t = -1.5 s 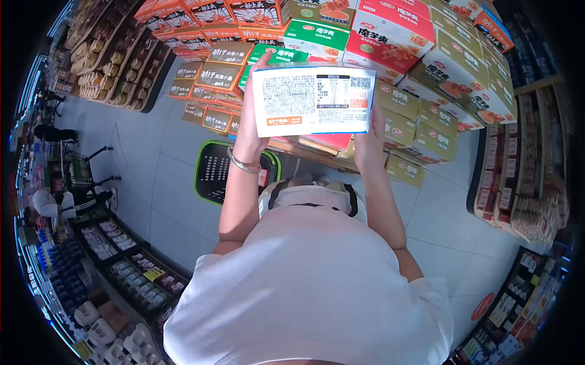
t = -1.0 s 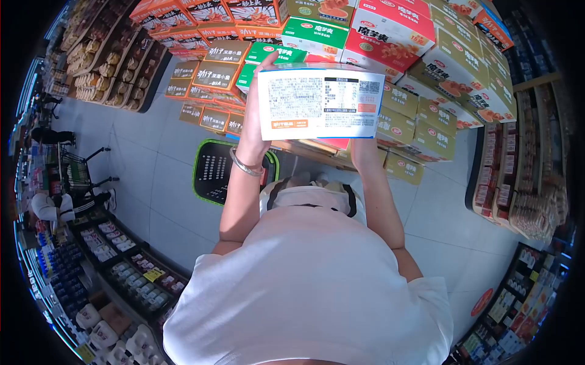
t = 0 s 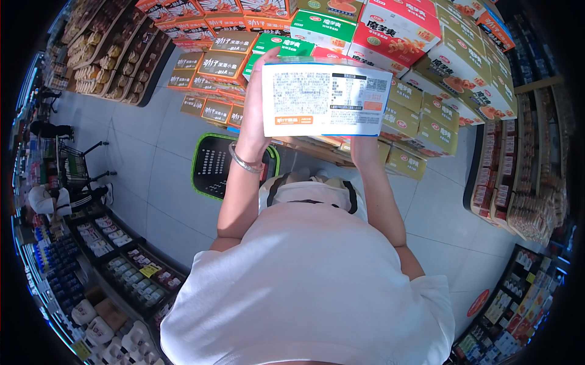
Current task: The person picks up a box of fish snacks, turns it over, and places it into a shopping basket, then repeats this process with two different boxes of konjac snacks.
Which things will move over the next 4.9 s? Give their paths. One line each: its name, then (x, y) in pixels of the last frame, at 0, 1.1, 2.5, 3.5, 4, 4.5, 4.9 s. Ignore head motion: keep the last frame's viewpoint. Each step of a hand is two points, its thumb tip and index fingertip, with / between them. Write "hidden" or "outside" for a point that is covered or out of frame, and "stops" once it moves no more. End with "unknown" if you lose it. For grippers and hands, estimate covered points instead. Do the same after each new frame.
orange and white fish snack box: (326, 99) (320, 102) (306, 92) (309, 89) (309, 92) (305, 94) (301, 104)
left hand: (260, 66)/(279, 49) (260, 76)/(278, 57) (251, 70)/(271, 53) (252, 69)/(271, 53) (261, 71)/(271, 55) (240, 69)/(253, 45) (225, 87)/(255, 52)
right hand: (355, 107)/(357, 88) (348, 111)/(356, 90) (361, 88)/(337, 80) (352, 88)/(338, 79) (352, 90)/(339, 78) (349, 91)/(335, 85) (354, 92)/(331, 82)

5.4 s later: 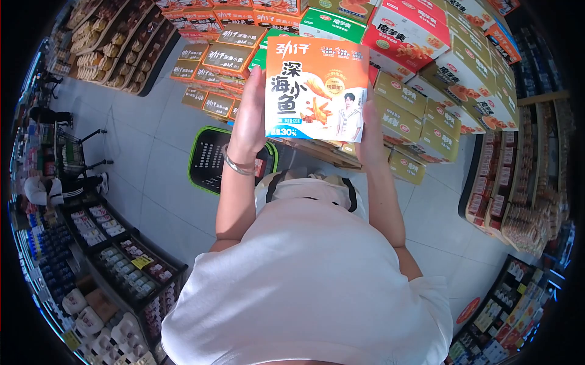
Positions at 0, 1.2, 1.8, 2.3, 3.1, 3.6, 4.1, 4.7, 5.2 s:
orange and white fish snack box: (316, 89) (311, 99) (243, 151) (217, 198) (246, 170) (247, 167) stops
left hand: (254, 68)/(288, 64) (249, 84)/(273, 74) (187, 154)/(218, 138) (216, 209)/(217, 199) (237, 171)/(240, 172) (244, 173)/(245, 174) (248, 184)/(250, 184) (265, 186)/(266, 185) (297, 146)/(297, 139)
right hand: (360, 101)/(356, 71) (365, 103)/(350, 83) (271, 138)/(269, 102) (218, 195)/(211, 163) (242, 164)/(247, 162) (244, 164)/(249, 159) (250, 169)/(251, 170) (286, 178)/(285, 178) (326, 172)/(323, 168)

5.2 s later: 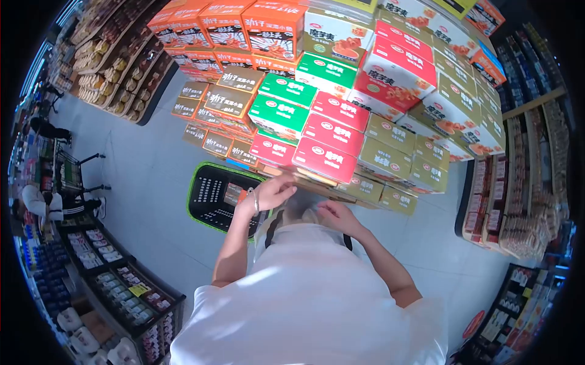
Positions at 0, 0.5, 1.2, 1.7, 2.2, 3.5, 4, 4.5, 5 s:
gold and white konjac snack box: (428, 175) (428, 175) (428, 175) (426, 177) (429, 184) (318, 118) (314, 119) (312, 118) (312, 123)
left hand: (295, 190)/(295, 182) (310, 154)/(304, 158) (381, 168)/(391, 151) (414, 180)/(424, 166) (417, 181)/(433, 173) (269, 106)/(287, 97) (270, 110)/(285, 101) (269, 112)/(285, 105) (267, 117)/(283, 110)
right hand: (323, 211)/(320, 207) (391, 219)/(385, 215) (397, 182)/(412, 161) (439, 189)/(457, 180) (444, 194)/(446, 187) (379, 122)/(369, 98) (370, 120)/(361, 98) (364, 118)/(357, 99) (364, 121)/(354, 105)

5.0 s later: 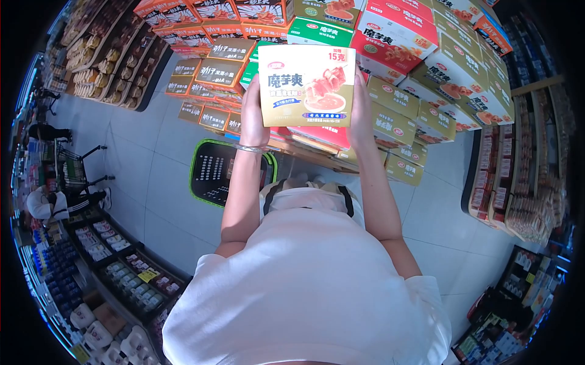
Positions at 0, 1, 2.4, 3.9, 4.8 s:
gold and white konjac snack box: (306, 87) (314, 92) (301, 92) (317, 108) (326, 110)
left hand: (255, 80)/(272, 72) (259, 83)/(275, 75) (249, 86)/(266, 76) (282, 83)/(297, 66) (293, 87)/(300, 70)
right hand: (360, 78)/(349, 64) (365, 86)/(353, 73) (354, 84)/(346, 65) (333, 90)/(305, 89) (339, 91)/(311, 91)

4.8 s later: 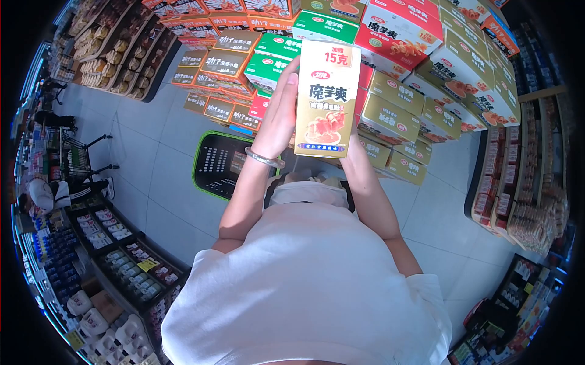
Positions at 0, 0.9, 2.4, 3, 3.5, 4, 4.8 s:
gold and white konjac snack box: (326, 99) (332, 95) (332, 95) (331, 97) (329, 94) (304, 97) (292, 95)
left hand: (292, 73)/(302, 59) (297, 73)/(306, 61) (300, 75)/(309, 65) (298, 79)/(308, 68) (292, 72)/(301, 65) (300, 72)/(284, 30) (236, 61)/(259, 56)
right hand: (341, 82)/(313, 82) (345, 79)/(315, 79) (345, 79)/(314, 80) (346, 81)/(315, 81) (348, 81)/(321, 79) (344, 77)/(324, 76) (349, 75)/(340, 58)

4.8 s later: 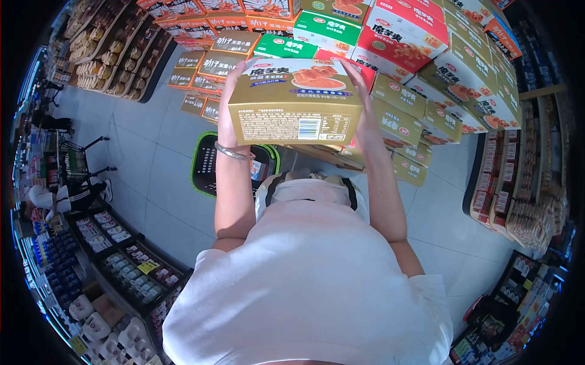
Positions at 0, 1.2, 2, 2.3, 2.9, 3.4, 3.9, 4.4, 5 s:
gold and white konjac snack box: (296, 102) (317, 103) (309, 95) (309, 94) (308, 95) (306, 96) (307, 97) (310, 101) (314, 101)
left hand: (236, 67)/(261, 61) (253, 82)/(277, 72) (248, 80)/(266, 67) (250, 79)/(267, 67) (248, 80)/(267, 68) (248, 81)/(267, 70) (247, 83)/(265, 72) (248, 85)/(270, 76) (250, 87)/(269, 77)
right hand: (355, 83)/(344, 63) (377, 91)/(354, 74) (365, 85)/(347, 73) (364, 84)/(346, 71) (359, 85)/(345, 72) (356, 88)/(344, 73) (352, 92)/(347, 75) (360, 91)/(348, 77) (343, 108)/(356, 79)

